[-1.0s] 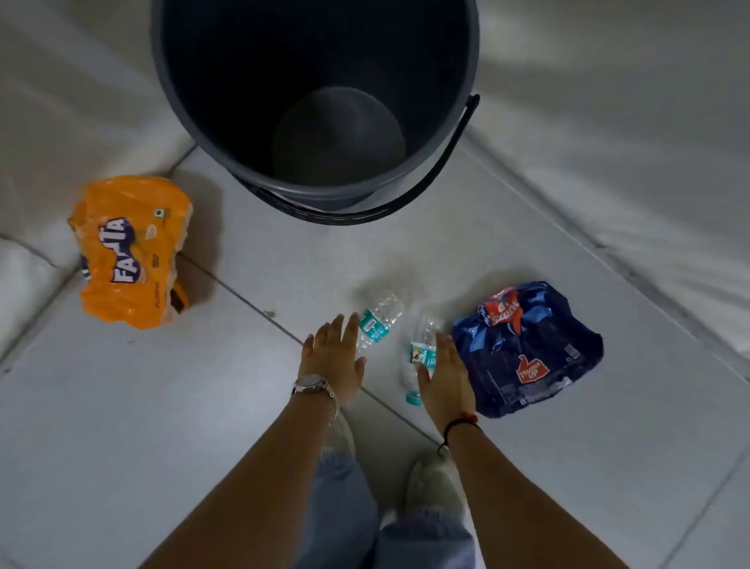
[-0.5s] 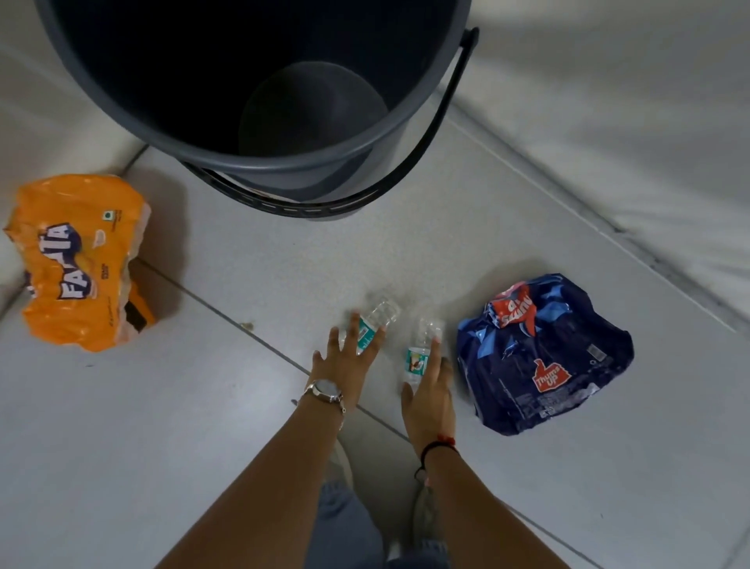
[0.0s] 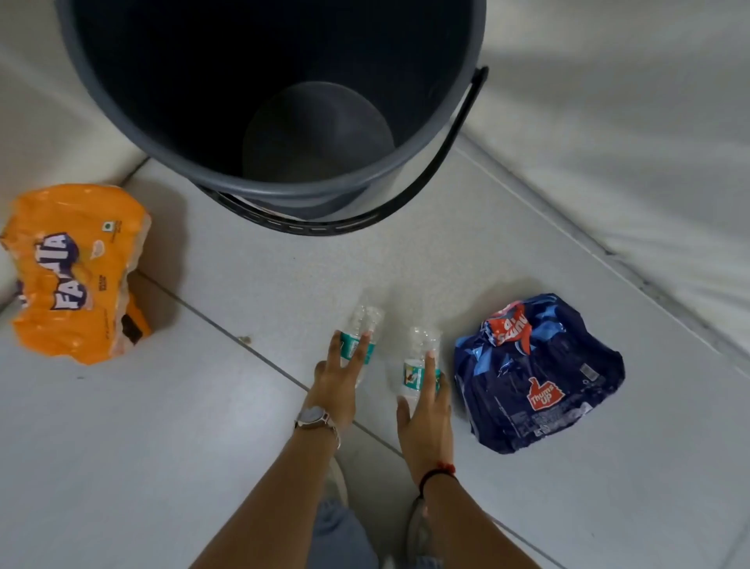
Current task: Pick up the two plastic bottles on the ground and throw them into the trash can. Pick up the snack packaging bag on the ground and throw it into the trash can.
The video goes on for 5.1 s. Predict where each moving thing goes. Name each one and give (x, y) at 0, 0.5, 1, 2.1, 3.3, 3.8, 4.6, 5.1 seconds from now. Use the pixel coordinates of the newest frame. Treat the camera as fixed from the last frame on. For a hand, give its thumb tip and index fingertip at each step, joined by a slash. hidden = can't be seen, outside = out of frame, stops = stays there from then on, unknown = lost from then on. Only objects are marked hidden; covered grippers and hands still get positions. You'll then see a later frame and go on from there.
clear plastic bottle with teal label: (356, 344) (316, 328) outside (311, 130) (311, 130) (311, 130) hidden hidden
clear plastic bottle with teal label: (421, 372) (531, 270) outside (367, 149) (367, 149) (367, 149) hidden hidden
dark blue Thums Up packaging bag: (536, 372) (536, 372) (536, 372) (536, 372) (510, 375) (471, 381) outside (116, 280)
left hand: (348, 387)/(363, 326) (358, 411)/(278, 307) outside (278, 171)/outside (481, 389)/(460, 342) (401, 375)/(405, 314) outside (5, 338)/outside
right hand: (402, 392)/(433, 351) (506, 321)/(615, 221) outside (546, 106)/(585, 5) (558, 338)/(574, 307) (552, 352)/(565, 314) outside (55, 203)/(57, 173)

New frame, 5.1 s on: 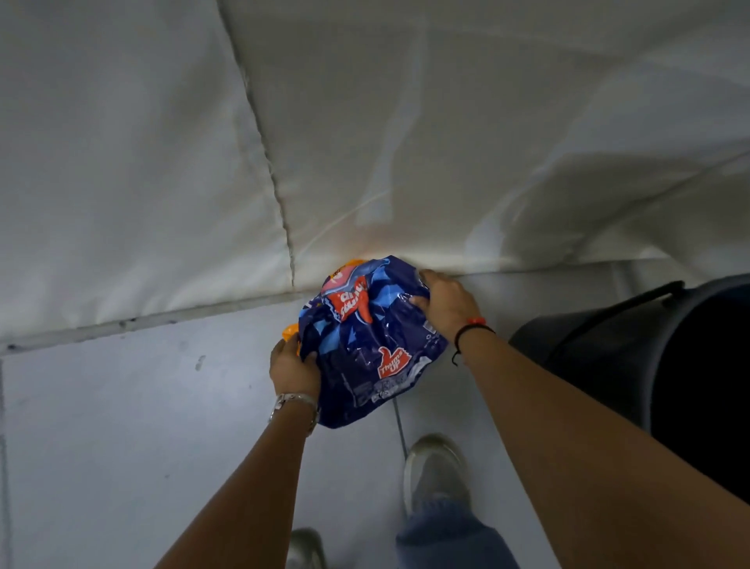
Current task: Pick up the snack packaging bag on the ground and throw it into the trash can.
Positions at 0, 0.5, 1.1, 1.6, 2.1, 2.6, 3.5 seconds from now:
dark blue Thums Up packaging bag: (368, 340) (359, 344) (351, 374) (348, 376) (360, 418) hidden outside
orange Fanta packaging bag: (349, 267) (362, 272) (363, 360) (358, 380) (361, 386) outside (690, 356)
left hand: (309, 354)/(301, 334) (310, 357)/(291, 333) (290, 374)/(281, 348) (290, 377)/(280, 349) (243, 358)/(245, 300) outside (693, 407)/(715, 348)
right hand: (411, 297)/(420, 273) (397, 316)/(402, 284) (396, 345)/(410, 317) (394, 349)/(399, 329) (446, 380)/(452, 373) outside (749, 432)/outside

